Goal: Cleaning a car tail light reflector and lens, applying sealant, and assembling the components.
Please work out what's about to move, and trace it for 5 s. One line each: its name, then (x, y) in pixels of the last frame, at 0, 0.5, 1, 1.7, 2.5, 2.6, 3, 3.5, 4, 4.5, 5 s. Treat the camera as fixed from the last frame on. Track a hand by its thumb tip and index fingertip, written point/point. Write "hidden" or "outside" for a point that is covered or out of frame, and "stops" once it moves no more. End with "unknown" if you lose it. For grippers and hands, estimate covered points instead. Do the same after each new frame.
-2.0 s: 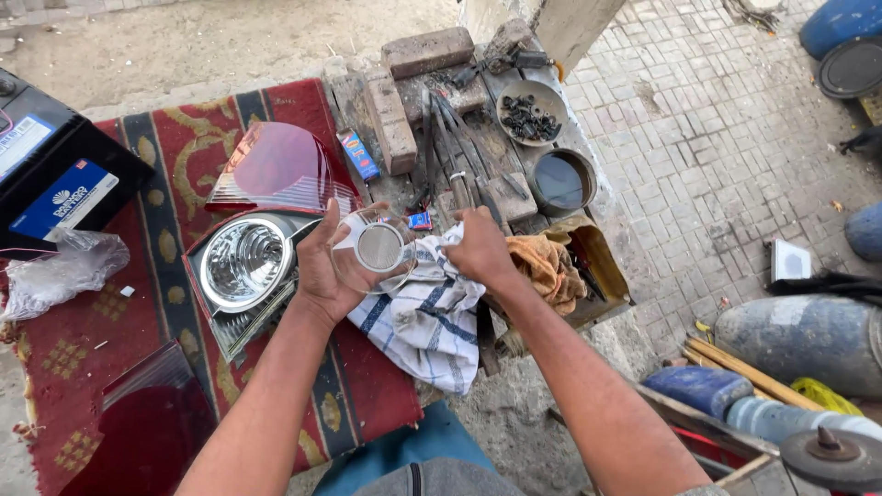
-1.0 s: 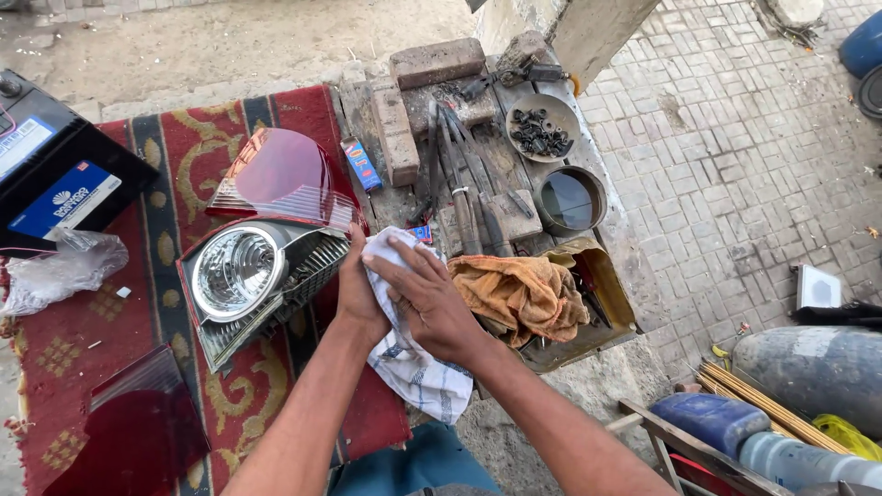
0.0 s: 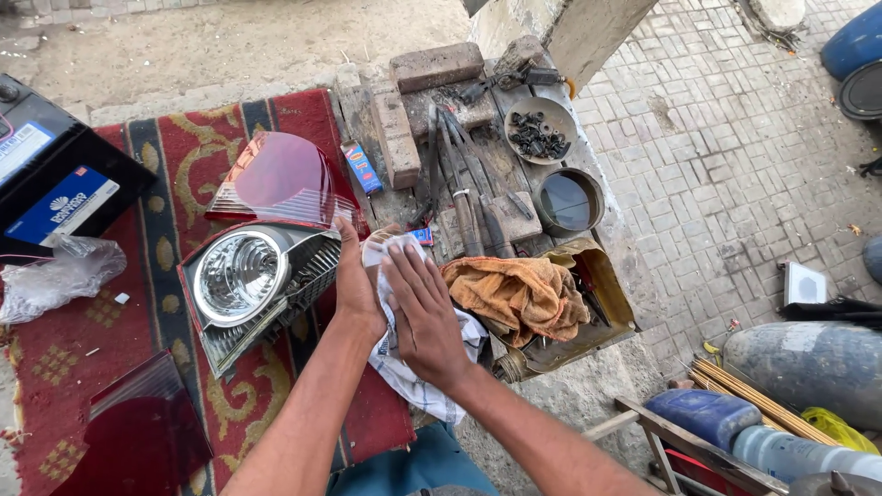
clear round inner lens: (382, 245) (401, 251) (379, 255) (347, 268) (350, 285) (353, 286) (384, 274) (384, 273) (321, 279) (332, 281) (335, 281)
white cloth with blue checks: (420, 338) (423, 343) (421, 335) (379, 363) stops
tail light housing with chrome reflector: (254, 287) (254, 287) (254, 287) (254, 287) (288, 284) (289, 282) (323, 290) (336, 286) stops
left hand: (335, 216)/(402, 227) (341, 212)/(402, 218) (301, 202)/(393, 200) (274, 192)/(339, 212) (196, 267)/(222, 274) (196, 267)/(221, 269) (257, 221)/(277, 238) (268, 218)/(285, 241) (274, 217)/(289, 242) (277, 222)/(290, 247) (284, 219)/(296, 244)
right hand: (391, 298)/(381, 259) (409, 296)/(430, 254) (468, 263)/(469, 216) (311, 316)/(383, 225) (322, 336)/(374, 240) (331, 340)/(374, 239) (387, 306)/(376, 248) (374, 330)/(393, 224) (310, 330)/(349, 239) (338, 302)/(347, 245) (325, 313)/(348, 247)

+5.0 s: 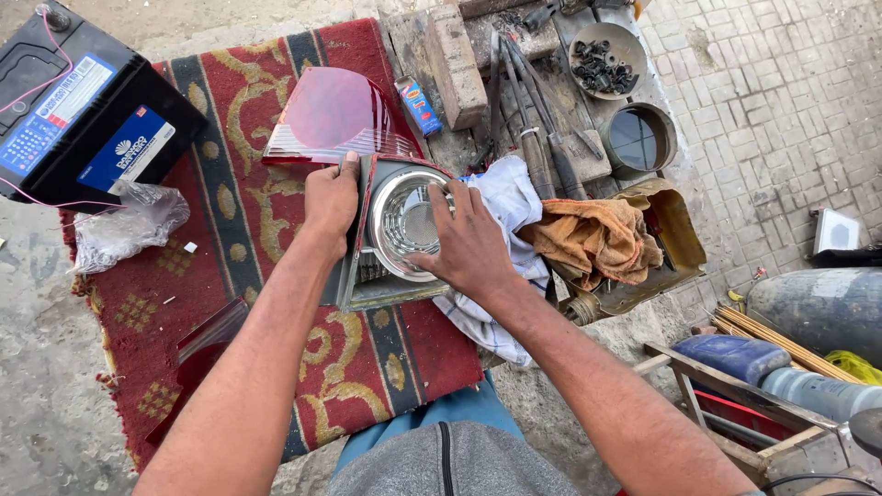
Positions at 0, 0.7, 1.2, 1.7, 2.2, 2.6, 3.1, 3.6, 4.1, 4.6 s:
clear round inner lens: (418, 223) (417, 224) (417, 224) (407, 222) (405, 214) (407, 214) (410, 215) (394, 202) (373, 174) (403, 178)
white cloth with blue checks: (503, 269) (503, 269) (503, 269) (503, 269) (503, 269) (503, 269) (503, 269) (503, 269) (492, 286) (499, 285)
tail light housing with chrome reflector: (402, 234) (401, 233) (403, 233) (398, 233) (394, 227) (397, 221) (398, 223) (385, 213) (371, 195) (403, 192)
left hand: (352, 161)/(366, 187) (353, 161)/(365, 187) (353, 160)/(366, 188) (336, 160)/(351, 188) (339, 134)/(341, 162) (403, 202)/(323, 133) (404, 199)/(328, 135) (376, 167)/(317, 120) (339, 151)/(272, 110) (372, 155)/(298, 115)
right hand: (408, 256)/(430, 187) (409, 242)/(428, 191) (410, 245)/(428, 194) (415, 235)/(440, 185) (423, 218)/(439, 189) (432, 207)/(453, 193) (417, 206)/(446, 191) (440, 174)/(444, 154) (462, 284)/(466, 288) (476, 266)/(515, 247)

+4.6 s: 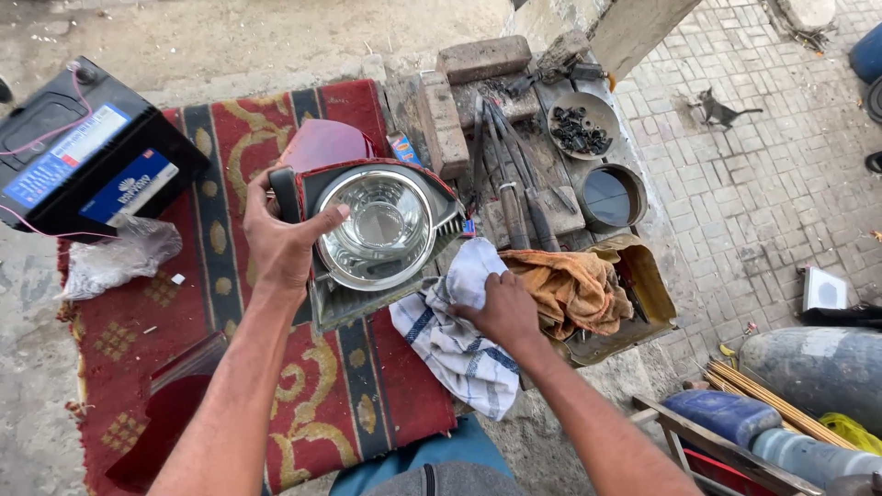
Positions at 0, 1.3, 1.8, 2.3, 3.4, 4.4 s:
clear round inner lens: (376, 226) (435, 247) (452, 251) (450, 234) (447, 252) (432, 249)
white cloth with blue checks: (459, 331) (510, 386) (570, 372) (657, 353) (571, 340) (549, 320)
tail light housing with chrome reflector: (372, 240) (420, 266) (442, 271) (439, 254) (439, 271) (426, 269)
left hand: (346, 205)/(283, 167) (412, 229)/(349, 185) (425, 232)/(367, 190) (423, 212)/(365, 200) (427, 209)/(375, 195) (402, 206)/(353, 199)
right hand: (449, 311)/(489, 294) (432, 315)/(427, 316) (437, 336)/(442, 287) (423, 325)/(420, 250) (461, 264)/(465, 226) (459, 325)/(449, 312)

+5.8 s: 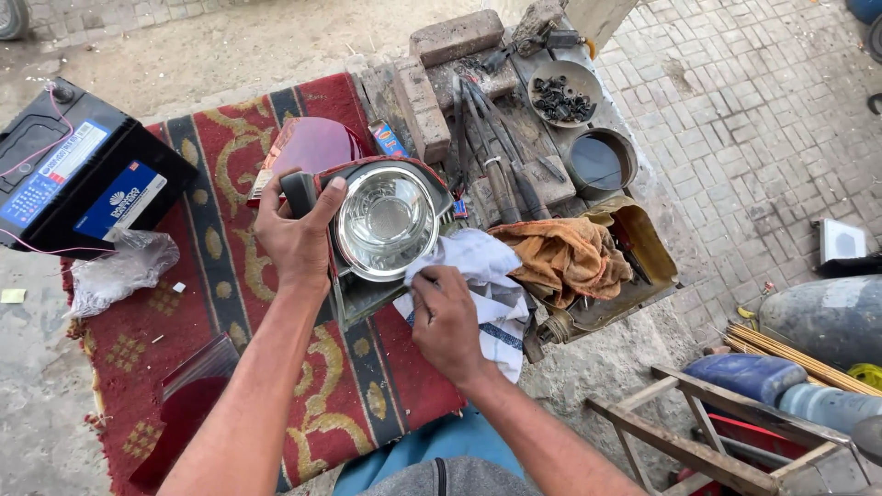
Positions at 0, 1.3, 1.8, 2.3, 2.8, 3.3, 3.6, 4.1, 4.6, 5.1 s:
clear round inner lens: (387, 219) (317, 282) stops
white cloth with blue checks: (475, 296) (487, 293) (474, 261) (476, 234) (478, 247) (485, 224) (480, 220) (459, 224) (457, 234) (464, 236)
tail light housing with chrome reflector: (376, 234) (329, 291) stops
left hand: (340, 179)/(297, 170) (366, 232)/(343, 205) (444, 155)/(442, 158) (403, 152)/(397, 152) (493, 181)/(497, 171) (435, 153)/(418, 136) (533, 214)/(531, 162) (463, 156)/(467, 178) (455, 170)/(454, 186) (361, 170)/(349, 163)
right hand: (415, 287)/(406, 284) (539, 216)/(528, 214) (492, 251)/(495, 241) (560, 186)/(552, 188) (528, 141)/(520, 156) (549, 204)/(537, 211) (531, 202)/(516, 195) (490, 216)/(550, 136) (519, 189)/(555, 126) (535, 210)/(526, 218)

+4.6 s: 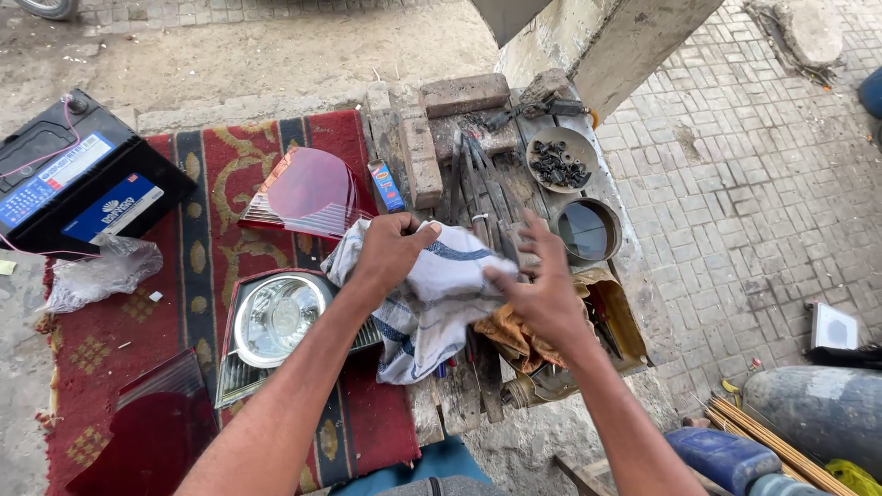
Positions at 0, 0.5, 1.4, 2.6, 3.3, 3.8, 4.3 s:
white cloth with blue checks: (425, 292) (433, 294) (410, 279) (420, 319) (421, 268) (460, 268) (443, 271)
red and clear tail light cover: (306, 192) (306, 192) (300, 192) (301, 227) (360, 269) (383, 269) (378, 202)
left hand: (432, 231)/(428, 246) (347, 213)/(338, 203) (350, 222)/(375, 213) (224, 151)/(229, 109) (179, 177)/(335, 202) (332, 268)/(357, 232) (335, 230)/(346, 184)
right hand: (481, 268)/(528, 209) (500, 284)/(491, 289) (461, 266)/(462, 287) (463, 286)/(461, 288) (465, 222)/(487, 214) (509, 229)/(526, 221) (500, 232)/(512, 225)

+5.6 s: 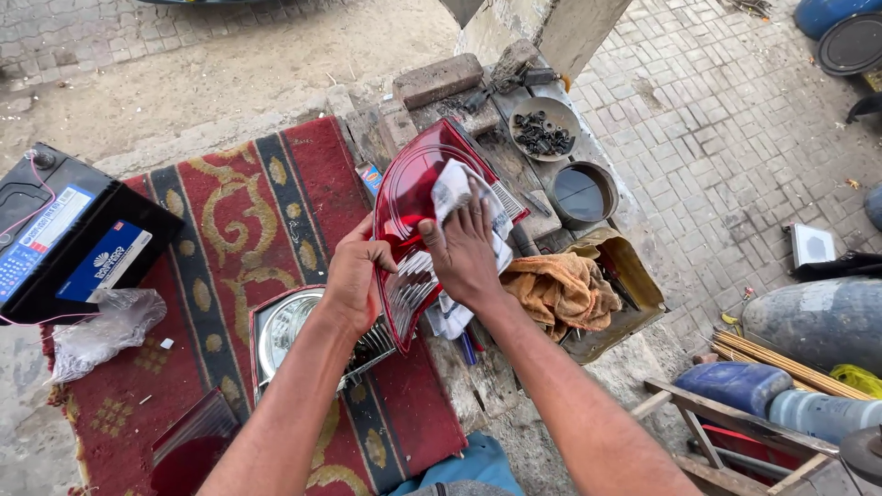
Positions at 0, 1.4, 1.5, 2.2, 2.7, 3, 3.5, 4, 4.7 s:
white cloth with blue checks: (466, 241) (490, 259) (489, 258) (483, 258) (485, 264) (461, 292) (493, 281) (502, 286) (479, 278)
red and clear tail light cover: (430, 214) (451, 230) (451, 227) (456, 233) (434, 217) (422, 211) (408, 209) (429, 223) (459, 234)
left hand: (395, 269)/(393, 201) (423, 278)/(404, 205) (423, 278)/(401, 208) (435, 285)/(423, 206) (406, 270)/(374, 196) (389, 268)/(367, 200) (372, 265)/(354, 193) (396, 271)/(386, 194) (454, 292)/(454, 217)
right hand: (416, 218)/(439, 183) (458, 235)/(468, 196) (459, 240)/(469, 201) (442, 246)/(448, 204) (457, 234)/(471, 213) (430, 294)/(423, 286) (546, 225)/(567, 194) (579, 244)/(595, 217) (484, 190)/(482, 170)

